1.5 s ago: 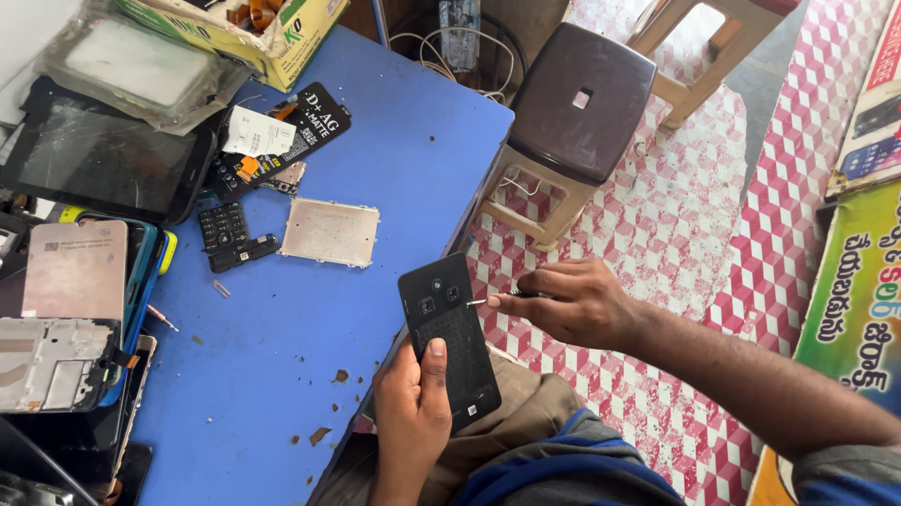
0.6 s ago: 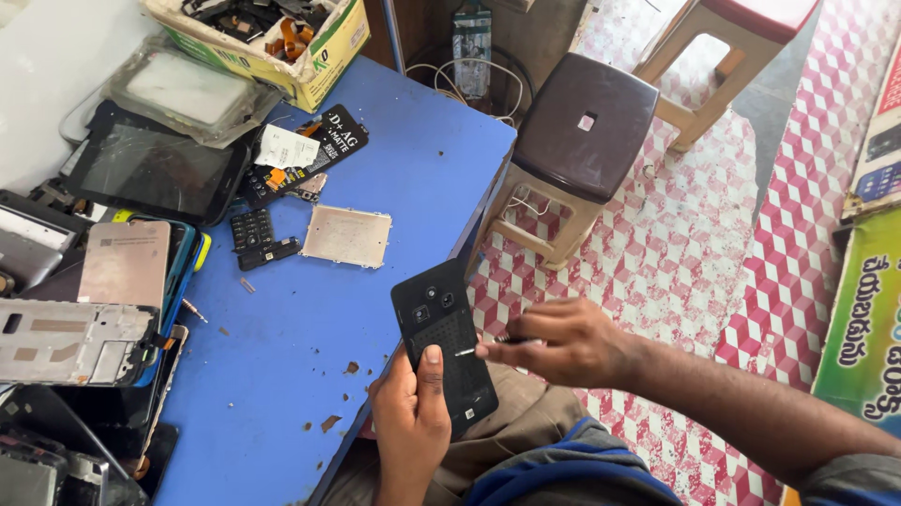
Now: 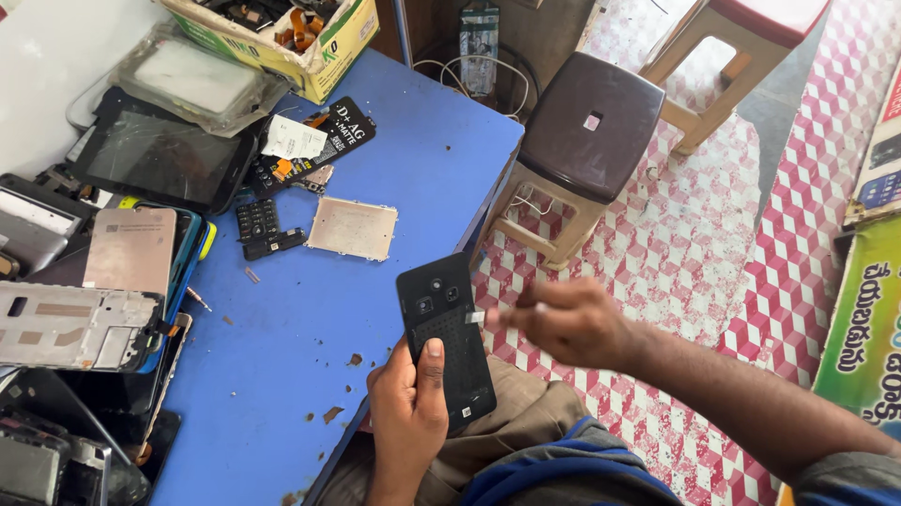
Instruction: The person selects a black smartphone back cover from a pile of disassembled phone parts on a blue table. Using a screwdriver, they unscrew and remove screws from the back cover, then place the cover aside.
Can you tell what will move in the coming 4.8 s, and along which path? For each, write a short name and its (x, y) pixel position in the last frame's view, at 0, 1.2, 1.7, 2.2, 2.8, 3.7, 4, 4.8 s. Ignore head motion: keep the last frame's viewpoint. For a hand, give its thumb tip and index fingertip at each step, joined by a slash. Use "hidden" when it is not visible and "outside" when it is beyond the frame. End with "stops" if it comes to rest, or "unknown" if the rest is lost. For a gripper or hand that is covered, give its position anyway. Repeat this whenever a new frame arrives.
black smartphone back cover: (448, 342) (440, 320) (425, 313) (409, 331) (413, 332) (419, 336) (419, 338) (410, 337)
small screwdriver: (515, 313) (510, 329) (496, 321) (468, 366) (470, 326) (503, 275) (479, 319) (466, 416)
left hand: (434, 342)/(442, 326) (429, 324)/(434, 315) (414, 318)/(420, 318) (398, 340)/(405, 334) (401, 337)/(407, 331) (406, 338)/(412, 338) (403, 342)/(407, 336) (400, 352)/(409, 343)
right hand: (507, 319)/(487, 320) (484, 337)/(496, 332) (481, 324)/(486, 323) (473, 366)/(444, 369) (467, 332)/(446, 333) (487, 289)/(477, 281) (480, 329)/(454, 321) (472, 392)/(440, 383)

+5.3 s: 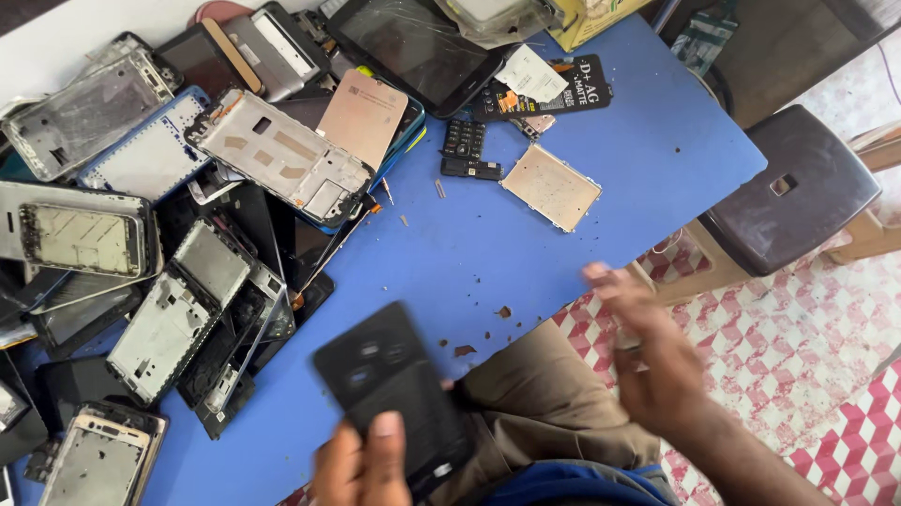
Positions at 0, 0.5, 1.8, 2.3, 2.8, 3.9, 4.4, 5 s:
black smartphone back cover: (396, 401) (288, 408) (371, 337) (421, 324) (438, 320) (447, 305) stops
small screwdriver: (626, 342) (463, 333) (625, 323) (577, 328) (659, 340) (525, 276) (521, 293) (524, 311)
left hand: (385, 412)/(399, 378) (331, 377)/(342, 368) (396, 335)/(386, 322) (413, 321)/(379, 263) (436, 323)/(414, 269) (455, 316)/(447, 255) stops
right hand: (615, 322)/(602, 287) (467, 346)/(446, 292) (607, 283)/(591, 267) (555, 295)/(546, 282) (652, 313)/(636, 288) (530, 300)/(490, 290) (536, 309)/(482, 296) (526, 320)/(480, 308)

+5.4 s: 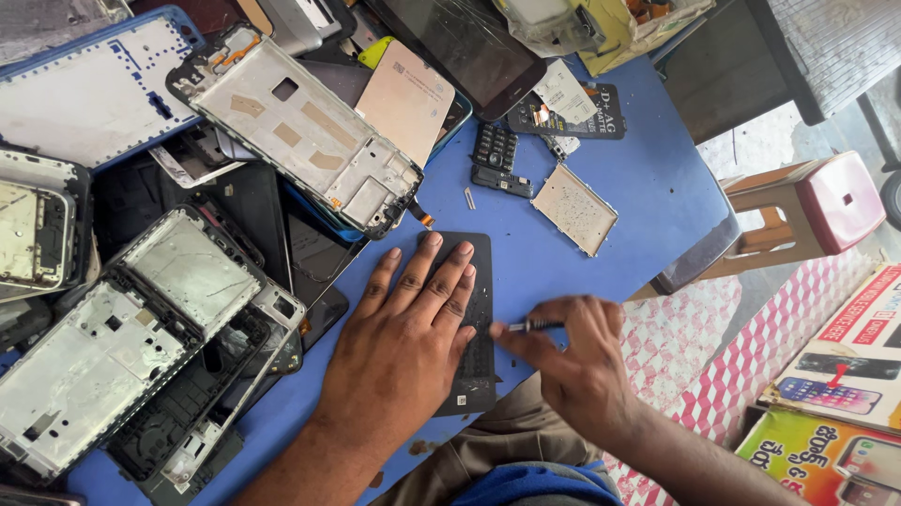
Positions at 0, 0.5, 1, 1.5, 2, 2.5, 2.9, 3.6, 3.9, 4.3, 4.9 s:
small screwdriver: (538, 325) (539, 323) (538, 313) (536, 342) (539, 324) (537, 337) (541, 321) (536, 350) (536, 347) (533, 344) (536, 325)
right hand: (536, 336)/(497, 322) (540, 339)/(497, 322) (539, 337)/(497, 323) (540, 354)/(495, 337) (542, 351)/(498, 332) (539, 348)/(499, 333) (539, 346)/(501, 332) (536, 361)/(499, 344) (535, 358)/(499, 342) (533, 357)/(495, 343) (529, 341)/(497, 336)

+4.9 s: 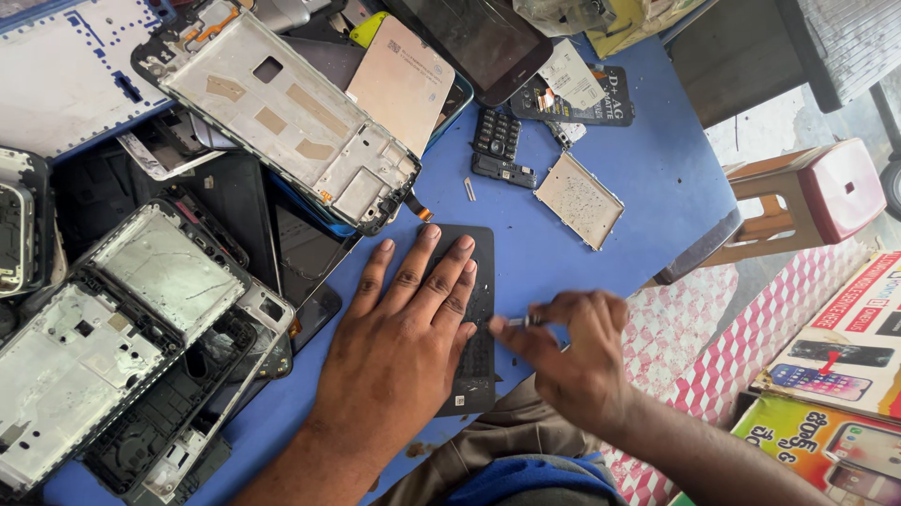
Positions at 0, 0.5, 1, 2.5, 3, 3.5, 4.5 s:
small screwdriver: (535, 320) (530, 329) (524, 347) (533, 357) (539, 347) (542, 329) (539, 330)
right hand: (528, 337)/(494, 331) (526, 337)/(493, 332) (519, 342)/(486, 343) (530, 360)/(494, 355) (534, 350)/(497, 353) (537, 350)/(496, 340) (532, 352)/(494, 340)

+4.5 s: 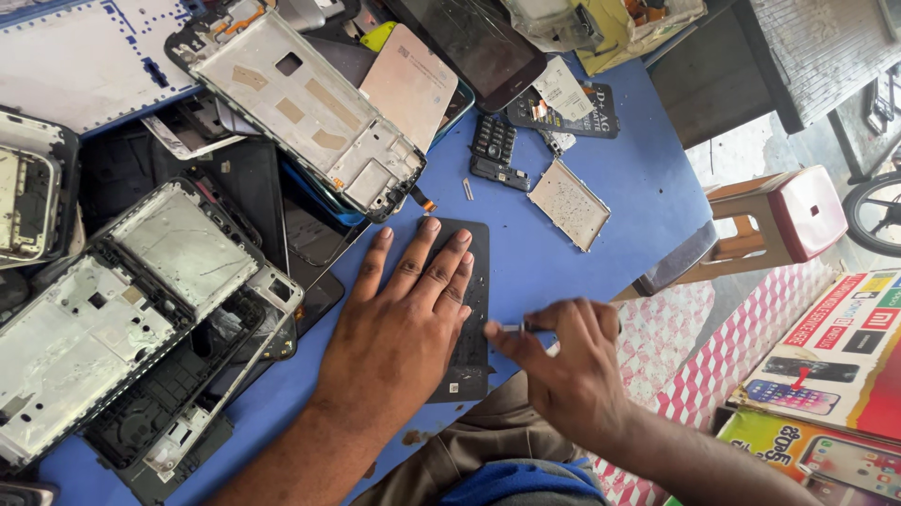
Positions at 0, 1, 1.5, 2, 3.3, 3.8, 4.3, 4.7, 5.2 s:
small screwdriver: (529, 327) (524, 349) (530, 328) (524, 330) (523, 348) (524, 349) (525, 358) (530, 341) (524, 356)
right hand: (522, 349)/(487, 336) (518, 342)/(485, 338) (526, 341)/(490, 328) (521, 340)/(483, 331) (522, 354)/(486, 343) (518, 359)/(486, 349) (520, 362)/(488, 353) (520, 360)/(489, 353) (519, 371)/(486, 361)

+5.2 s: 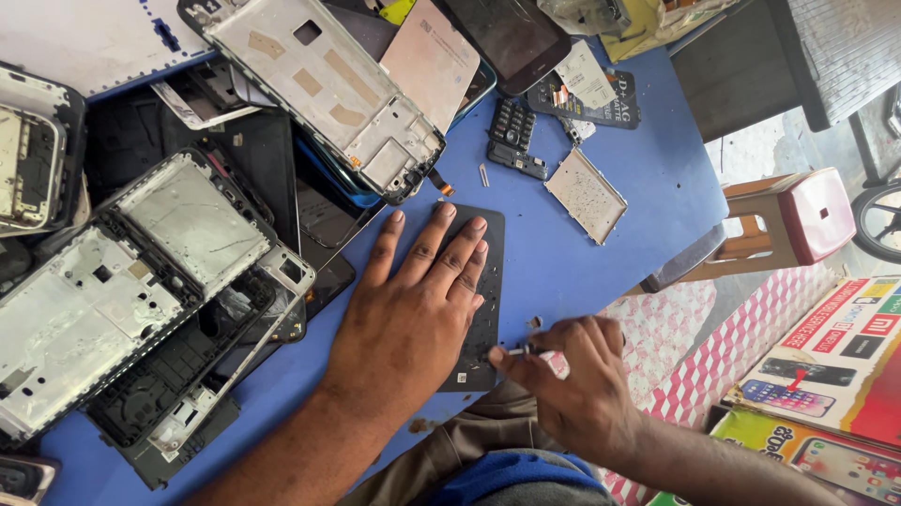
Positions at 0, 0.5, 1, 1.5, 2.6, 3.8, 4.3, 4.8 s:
small screwdriver: (534, 349) (530, 361) (526, 351) (528, 343) (540, 316) (532, 330) (539, 323) (541, 329)
right hand: (527, 364)/(495, 352) (523, 372)/(488, 358) (520, 373)/(488, 359) (526, 354)/(489, 344) (526, 342)/(493, 328) (524, 350)/(489, 337) (525, 350)/(491, 338) (535, 352)/(497, 337)

